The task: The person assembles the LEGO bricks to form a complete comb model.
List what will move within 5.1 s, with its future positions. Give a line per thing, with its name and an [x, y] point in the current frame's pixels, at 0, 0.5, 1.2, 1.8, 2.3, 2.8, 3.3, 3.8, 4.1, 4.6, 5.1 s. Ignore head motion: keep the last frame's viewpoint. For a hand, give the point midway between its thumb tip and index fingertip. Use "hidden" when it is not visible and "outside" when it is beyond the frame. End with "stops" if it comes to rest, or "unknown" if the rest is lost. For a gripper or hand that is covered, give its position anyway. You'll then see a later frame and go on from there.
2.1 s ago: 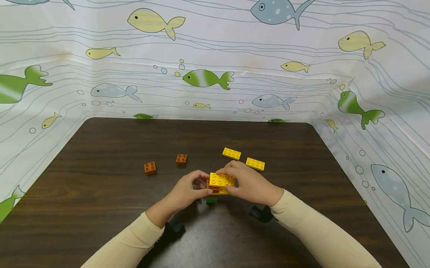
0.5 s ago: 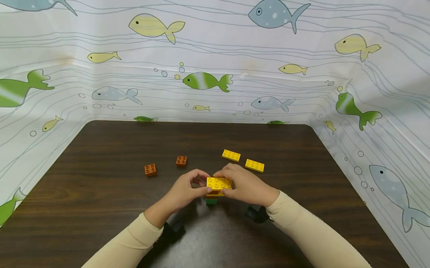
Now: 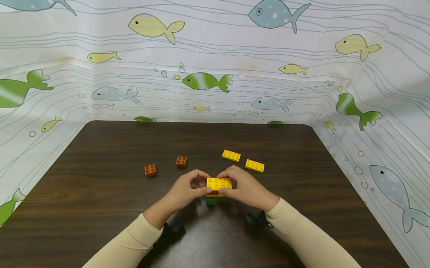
brown square LEGO brick: [150, 170] [150, 170] [150, 170] [150, 170] [150, 170] [150, 170] [150, 170] [150, 169] [150, 168] [159, 162] [178, 164]
left hand: [207, 186] [206, 186] [205, 186] [172, 164] [142, 154] [141, 163] [145, 170] [145, 173] [146, 171] [157, 164] [176, 167]

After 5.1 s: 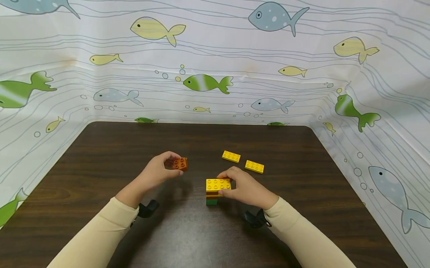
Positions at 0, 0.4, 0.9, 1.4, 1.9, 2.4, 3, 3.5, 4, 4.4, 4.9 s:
brown square LEGO brick: [179, 165] [195, 171] [205, 178] [209, 181] [212, 182] stops
left hand: [177, 167] [191, 174] [202, 182] [207, 184] stops
right hand: [215, 188] [215, 188] [215, 188] [215, 188] [215, 188] [212, 183] [211, 183] [212, 183] [212, 184] [212, 183] [222, 170]

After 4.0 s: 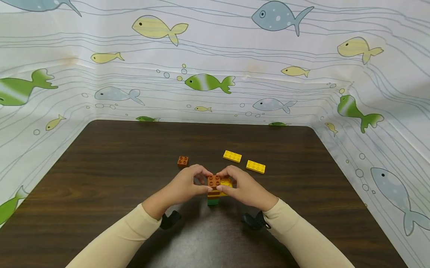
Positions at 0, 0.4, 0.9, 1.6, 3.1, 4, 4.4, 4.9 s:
yellow flat LEGO plate: [256, 167] [256, 167] [256, 167] [256, 167] [255, 167] [243, 162] [236, 164] [231, 169]
right hand: [214, 184] [214, 183] [224, 171] [244, 158] [253, 169] [241, 165] [234, 167] [229, 172]

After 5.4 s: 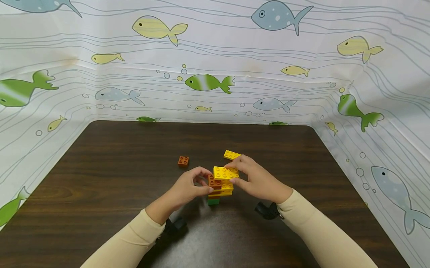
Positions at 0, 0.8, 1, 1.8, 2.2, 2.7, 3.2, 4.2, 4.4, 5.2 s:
left hand: [209, 184] [209, 185] [209, 185] [208, 181] [208, 182] [208, 182] [208, 182] [193, 171] [185, 165] [177, 157]

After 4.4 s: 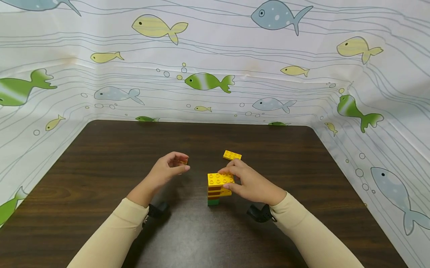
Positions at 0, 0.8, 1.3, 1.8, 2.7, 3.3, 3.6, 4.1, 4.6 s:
brown square LEGO brick: [183, 162] [183, 162] [183, 162] [183, 162] [183, 161] [184, 156] [185, 155] [190, 157] [201, 164]
left hand: [184, 165] [176, 157] [179, 160] [179, 162] [180, 163] [181, 158] [182, 157] [188, 159] [198, 167]

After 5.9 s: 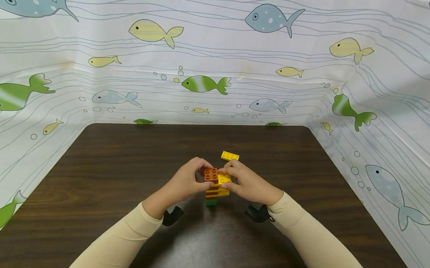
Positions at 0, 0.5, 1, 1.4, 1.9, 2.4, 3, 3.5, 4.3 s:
right hand: [216, 183] [217, 182] [215, 180] [212, 176] [211, 177] [211, 177] [212, 173] [225, 149] [228, 153]

